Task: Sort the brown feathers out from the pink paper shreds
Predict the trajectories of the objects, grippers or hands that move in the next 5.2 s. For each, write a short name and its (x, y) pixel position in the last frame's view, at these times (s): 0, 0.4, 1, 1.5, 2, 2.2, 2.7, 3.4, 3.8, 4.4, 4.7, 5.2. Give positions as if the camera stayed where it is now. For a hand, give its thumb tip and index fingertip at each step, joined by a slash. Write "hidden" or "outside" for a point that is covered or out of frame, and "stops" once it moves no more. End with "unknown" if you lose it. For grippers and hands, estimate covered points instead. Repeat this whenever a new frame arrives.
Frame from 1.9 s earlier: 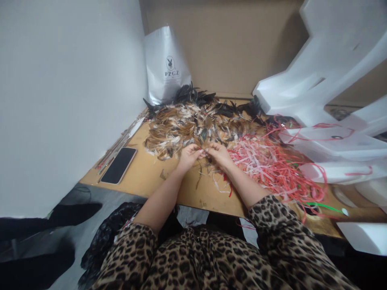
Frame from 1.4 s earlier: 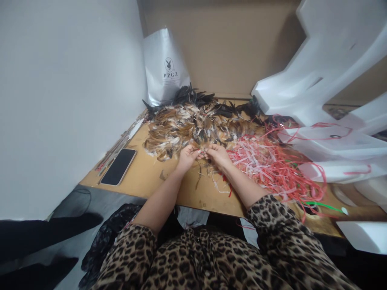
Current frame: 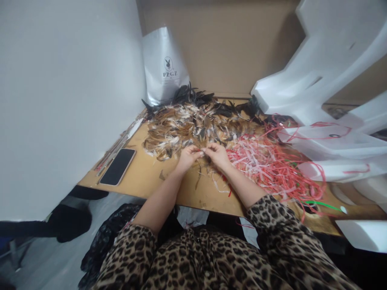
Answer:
small bunch of brown feathers: (200, 142) (199, 142) (199, 140) (198, 140) (198, 141) (197, 140) (191, 138) (193, 138) (193, 138) (194, 139) (194, 140) (195, 142)
brown feather: hidden hidden hidden hidden hidden hidden hidden hidden (206, 144) (206, 138) stops
left hand: (204, 153)/(200, 152) (205, 154)/(200, 152) (203, 151)/(202, 150) (202, 150)/(201, 150) (201, 149)/(201, 150) (201, 149)/(200, 149) (195, 145)/(195, 146) (197, 146)/(196, 148) (198, 147)/(197, 149) (199, 148)/(198, 149) (198, 147)/(199, 151) (199, 150)/(200, 153)
right hand: (202, 149)/(205, 151) (203, 149)/(205, 151) (231, 126)/(233, 131) (234, 130)/(233, 132) (235, 129)/(234, 130) (239, 119)/(237, 122) (214, 141)/(214, 142) (208, 147)/(208, 149) (207, 148)/(208, 150) (205, 145)/(210, 147) stops

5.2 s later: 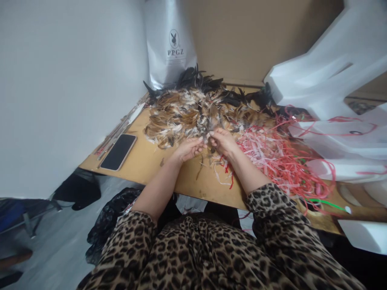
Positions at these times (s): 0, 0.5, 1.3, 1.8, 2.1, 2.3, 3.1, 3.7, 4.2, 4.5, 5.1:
right hand: (211, 133)/(214, 136) (208, 135)/(211, 137) (204, 138)/(205, 138) (202, 141)/(204, 142) (205, 138)/(207, 139) (203, 140)/(205, 141) (206, 138)/(207, 139) (202, 142)/(206, 142) (206, 138)/(211, 140) stops

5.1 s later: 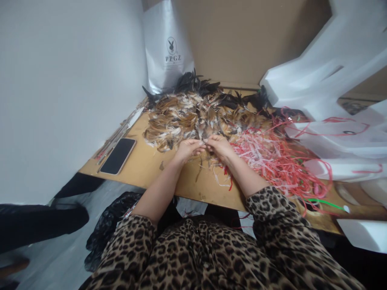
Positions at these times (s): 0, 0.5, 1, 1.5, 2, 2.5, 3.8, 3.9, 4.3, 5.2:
small bunch of brown feathers: (202, 133) (202, 133) (201, 134) (193, 128) (193, 128) (195, 128) stops
brown feather: hidden hidden hidden hidden (204, 134) (205, 126) (203, 127) (203, 127) hidden hidden
left hand: (204, 144)/(204, 144) (204, 144)/(203, 144) (205, 146)/(203, 147) (196, 138)/(195, 139) (195, 137)/(194, 138) (198, 139)/(197, 140) (200, 140)/(198, 141) stops
right hand: (204, 140)/(208, 144) (203, 141)/(207, 145) (203, 141)/(207, 145) (213, 130)/(214, 131) (205, 137)/(207, 139) (204, 132)/(208, 135) (200, 135)/(203, 138) (200, 135)/(204, 138) (201, 137)/(202, 137) (201, 137)/(206, 139)

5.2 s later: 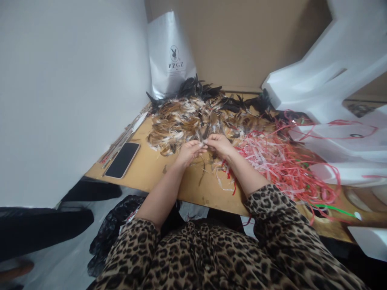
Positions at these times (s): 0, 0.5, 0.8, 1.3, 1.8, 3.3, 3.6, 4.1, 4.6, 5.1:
right hand: (204, 141)/(209, 143) (204, 139)/(207, 142) (212, 136)/(213, 138) (211, 139)/(213, 138) (211, 145)/(209, 143) (214, 138)/(212, 139) (214, 141)/(214, 141) (210, 138)/(211, 140) (203, 143)/(204, 145) (205, 139)/(206, 139)

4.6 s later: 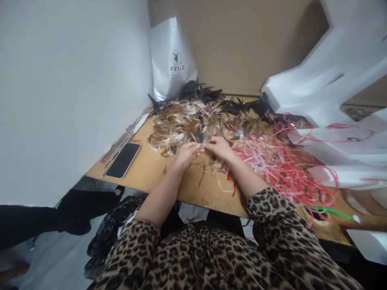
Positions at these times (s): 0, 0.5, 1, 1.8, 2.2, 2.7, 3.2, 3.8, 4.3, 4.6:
brown feather: hidden hidden hidden (208, 141) (209, 132) (204, 134) hidden hidden hidden hidden
right hand: (203, 145)/(204, 146) (205, 141)/(206, 140) (205, 141)/(206, 140) (209, 144)/(211, 143) (210, 139)/(209, 140) (203, 144)/(203, 144) (202, 142)/(204, 144) (203, 143)/(204, 143) stops

